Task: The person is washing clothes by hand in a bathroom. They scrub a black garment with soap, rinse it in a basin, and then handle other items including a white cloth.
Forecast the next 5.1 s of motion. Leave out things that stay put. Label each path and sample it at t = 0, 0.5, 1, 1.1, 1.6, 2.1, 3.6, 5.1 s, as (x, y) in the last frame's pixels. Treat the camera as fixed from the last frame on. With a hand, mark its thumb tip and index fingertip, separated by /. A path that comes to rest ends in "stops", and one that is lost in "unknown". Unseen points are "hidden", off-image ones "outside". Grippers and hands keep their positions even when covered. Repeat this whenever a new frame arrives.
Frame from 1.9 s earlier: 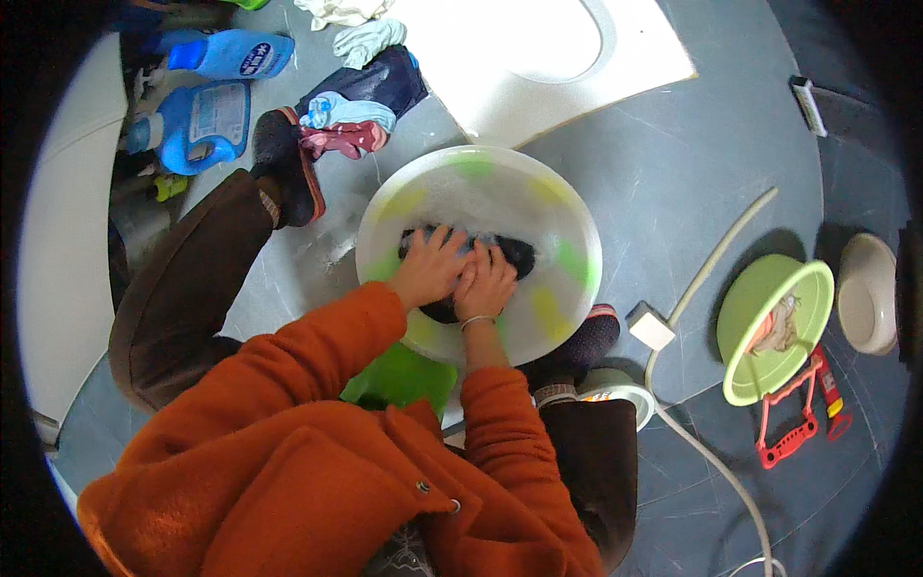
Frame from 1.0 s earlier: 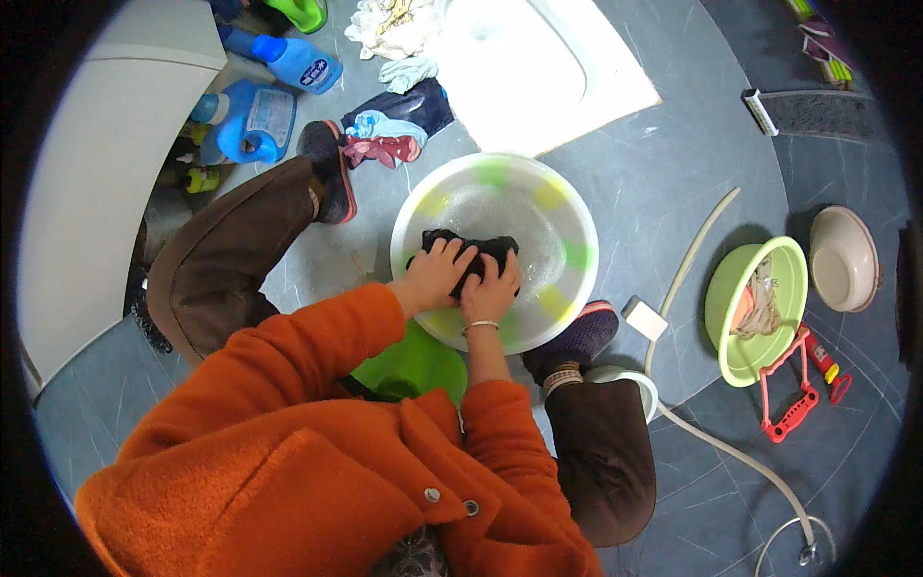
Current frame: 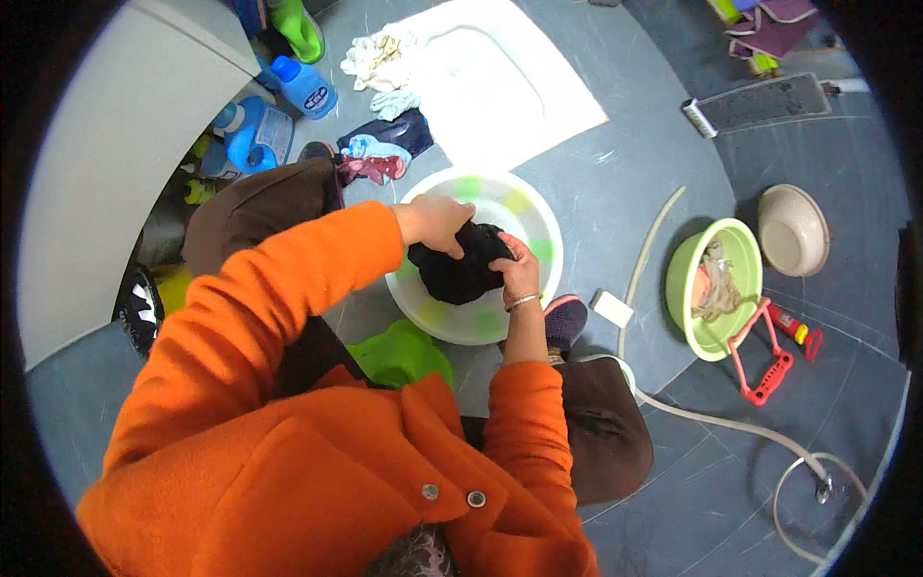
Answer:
black garment: (461, 263) (464, 279) (469, 272) (475, 272) (480, 268) (472, 272) (460, 282) (513, 280)
left hand: (457, 258)/(464, 223) (494, 242)/(500, 244) (485, 265)/(489, 247) (486, 271)/(488, 254) (477, 279)/(468, 270) (487, 286)/(475, 265) (457, 241)/(458, 238) (481, 274)/(497, 279)
right hand: (491, 264)/(497, 237) (507, 287)/(525, 287) (517, 255)/(519, 258) (527, 260)/(525, 258) (516, 277)/(526, 259) (511, 270)/(533, 243) (521, 276)/(513, 257) (563, 246)/(548, 239)

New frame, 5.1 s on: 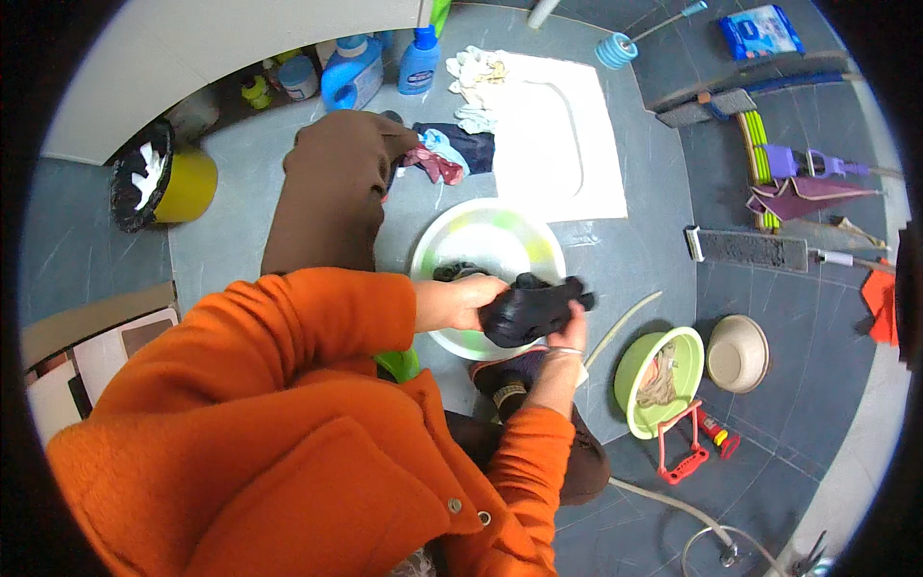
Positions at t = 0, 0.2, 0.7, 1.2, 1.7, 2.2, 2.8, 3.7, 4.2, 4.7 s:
black garment: (526, 309) (500, 300) (504, 304) (480, 269) (482, 276) (483, 281) (489, 275) (517, 287) (521, 282) (481, 300)
left hand: (510, 293)/(522, 302) (510, 295)/(522, 303) (504, 287)/(515, 308) (459, 335)/(479, 287) (520, 287)/(515, 281) (485, 276)/(498, 292) (467, 331)/(478, 292) (501, 262)/(528, 300) (506, 330)/(504, 280) (464, 342)/(461, 299)
right hand: (572, 296)/(560, 287) (506, 294)/(493, 282) (534, 287)/(526, 271) (490, 277)/(512, 276) (544, 269)/(524, 258) (550, 304)/(533, 265) (514, 273)/(527, 271) (597, 316)/(595, 272) (550, 270)/(560, 264) (506, 281)/(509, 281)

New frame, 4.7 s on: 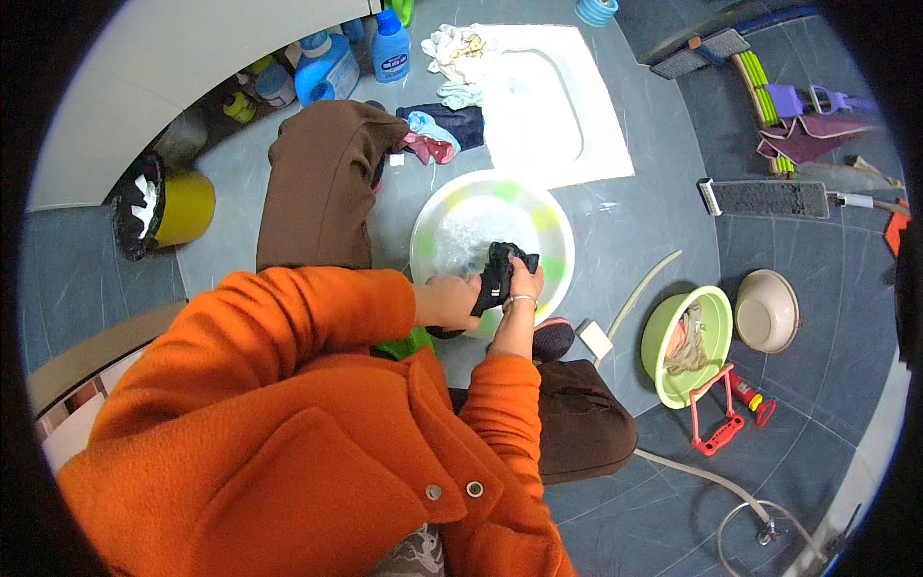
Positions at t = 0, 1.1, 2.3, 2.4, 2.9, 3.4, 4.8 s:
black garment: (495, 278) (443, 105) stops
white basin with green and yellow patches: (492, 251) (497, 258) (486, 253) (493, 251) (512, 236) (567, 224) (584, 213)
left hand: (473, 323)/(468, 279) (443, 199)/(437, 198) (461, 236)/(448, 220) (444, 242)/(430, 228) (463, 235)/(455, 232) (531, 215)/(519, 199) (486, 70)/(490, 40)
right hand: (515, 255)/(520, 255) (508, 267)/(516, 267) (506, 312)/(506, 322) (490, 316)/(486, 322) (491, 302)/(484, 295) (530, 278)/(525, 270) (516, 10)/(522, 3)

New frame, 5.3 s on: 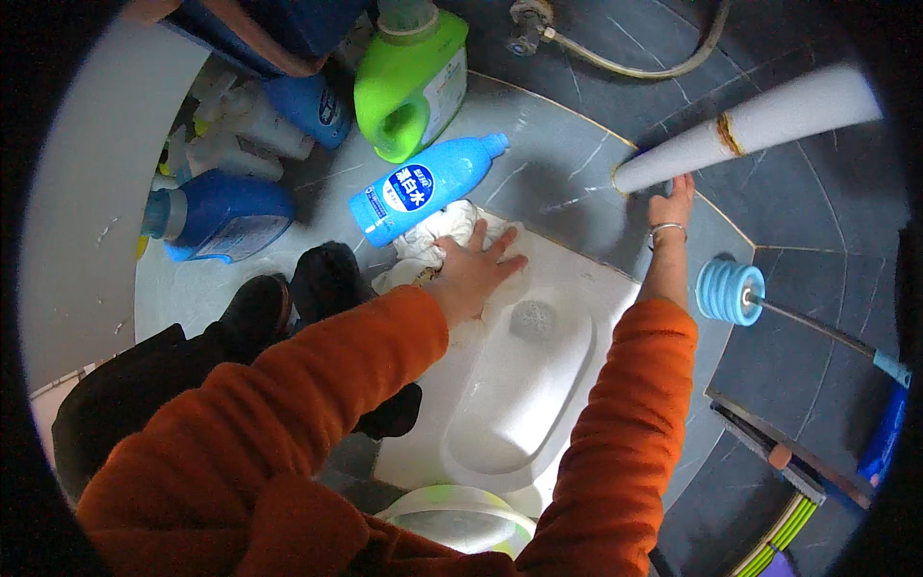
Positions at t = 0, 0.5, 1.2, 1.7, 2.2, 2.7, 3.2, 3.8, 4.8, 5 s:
blue bleach bottle: (423, 188) (423, 188) (423, 188) (423, 188) (438, 174) (455, 308) outside outside outside outside
dark blue bottle cap: hidden hidden (651, 208) (537, 306) (517, 411) (505, 503) hidden outside outside outside
right hand: (659, 195)/(671, 162) (653, 224)/(662, 205) (637, 215)/(642, 205) (538, 312)/(548, 299) (520, 421)/(524, 394) (497, 505)/(509, 484) unknown

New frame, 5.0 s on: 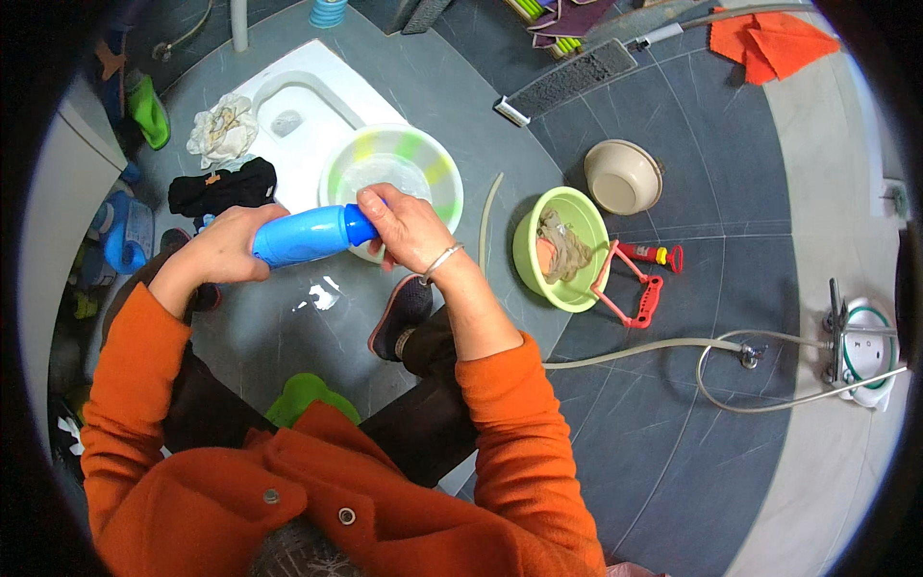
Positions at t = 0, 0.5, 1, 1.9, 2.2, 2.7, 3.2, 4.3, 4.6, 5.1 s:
blue bleach bottle: (300, 237) (293, 225) (298, 228) (288, 224) (294, 221) (309, 246) (140, 165) (141, 275) (146, 272) hidden
dark blue bottle cap: (362, 224) (362, 203) (378, 206) (390, 213) (384, 211) (353, 228) (144, 114) (125, 273) (126, 275) hidden
left hand: (265, 273)/(288, 225) (265, 266)/(287, 218) (273, 268)/(291, 222) (279, 246)/(298, 210) (285, 240)/(301, 200) (320, 265)/(335, 215) (185, 146)/(158, 93) (142, 270)/(124, 268) (137, 272)/(118, 270) (99, 222)/(85, 214)
right hand: (357, 204)/(365, 205) (374, 195)/(380, 175) (385, 235)/(364, 180) (366, 224)/(371, 203) (363, 218)/(368, 202) (332, 240)/(349, 206) (357, 237)/(359, 202) (309, 310)/(313, 296) (302, 304)/(309, 294) (313, 243)/(322, 229)

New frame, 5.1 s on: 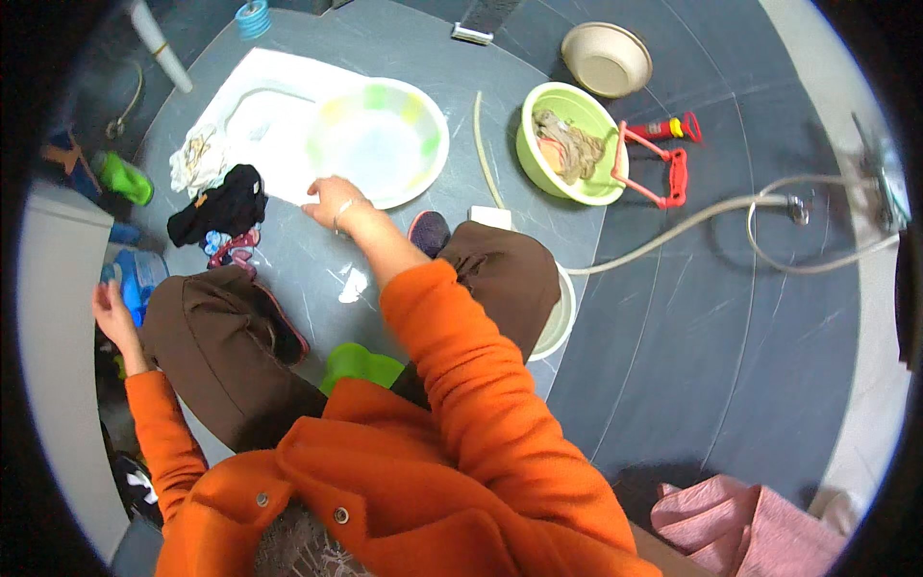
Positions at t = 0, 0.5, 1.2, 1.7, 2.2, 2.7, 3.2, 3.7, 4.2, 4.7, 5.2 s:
black garment: (221, 206) (221, 206) (221, 206) (225, 202) (286, 196) (293, 201) (265, 189) (411, 119) (513, 262) (515, 253) (515, 253)
bunch of navy, blue and pink clothes: (226, 242) (226, 242) (226, 242) (234, 237) (263, 226) (287, 241) (280, 228) (426, 195) (554, 280) (549, 310) hidden
maroon sock: (235, 260) (235, 260) (235, 260) (235, 260) (235, 260) (235, 260) (235, 260) (235, 260) (235, 260) (235, 260) (330, 278)
pale blue cloth: (225, 183) (225, 183) (225, 183) (225, 183) (225, 183) (225, 183) (225, 183) (225, 183) (225, 183) (240, 198) (296, 268)
left hand: (111, 283)/(98, 284) (256, 109)/(245, 80) (271, 261)/(238, 230) (242, 234)/(229, 221) (265, 219)/(263, 208) (289, 243)/(273, 225) (281, 223)/(260, 223) (428, 193)/(418, 167) (460, 222)/(468, 209) (245, 216)/(239, 195) (321, 291)/(302, 269)
right hand: (304, 210)/(311, 195) (508, 123)/(500, 114) (498, 308)/(498, 309) (504, 311)/(505, 313) (515, 279)/(519, 278) (330, 254)/(348, 238) (290, 244)/(286, 229) (419, 236)/(427, 200) (535, 325)/(536, 323) (538, 336)/(542, 333) (491, 275)/(488, 268)

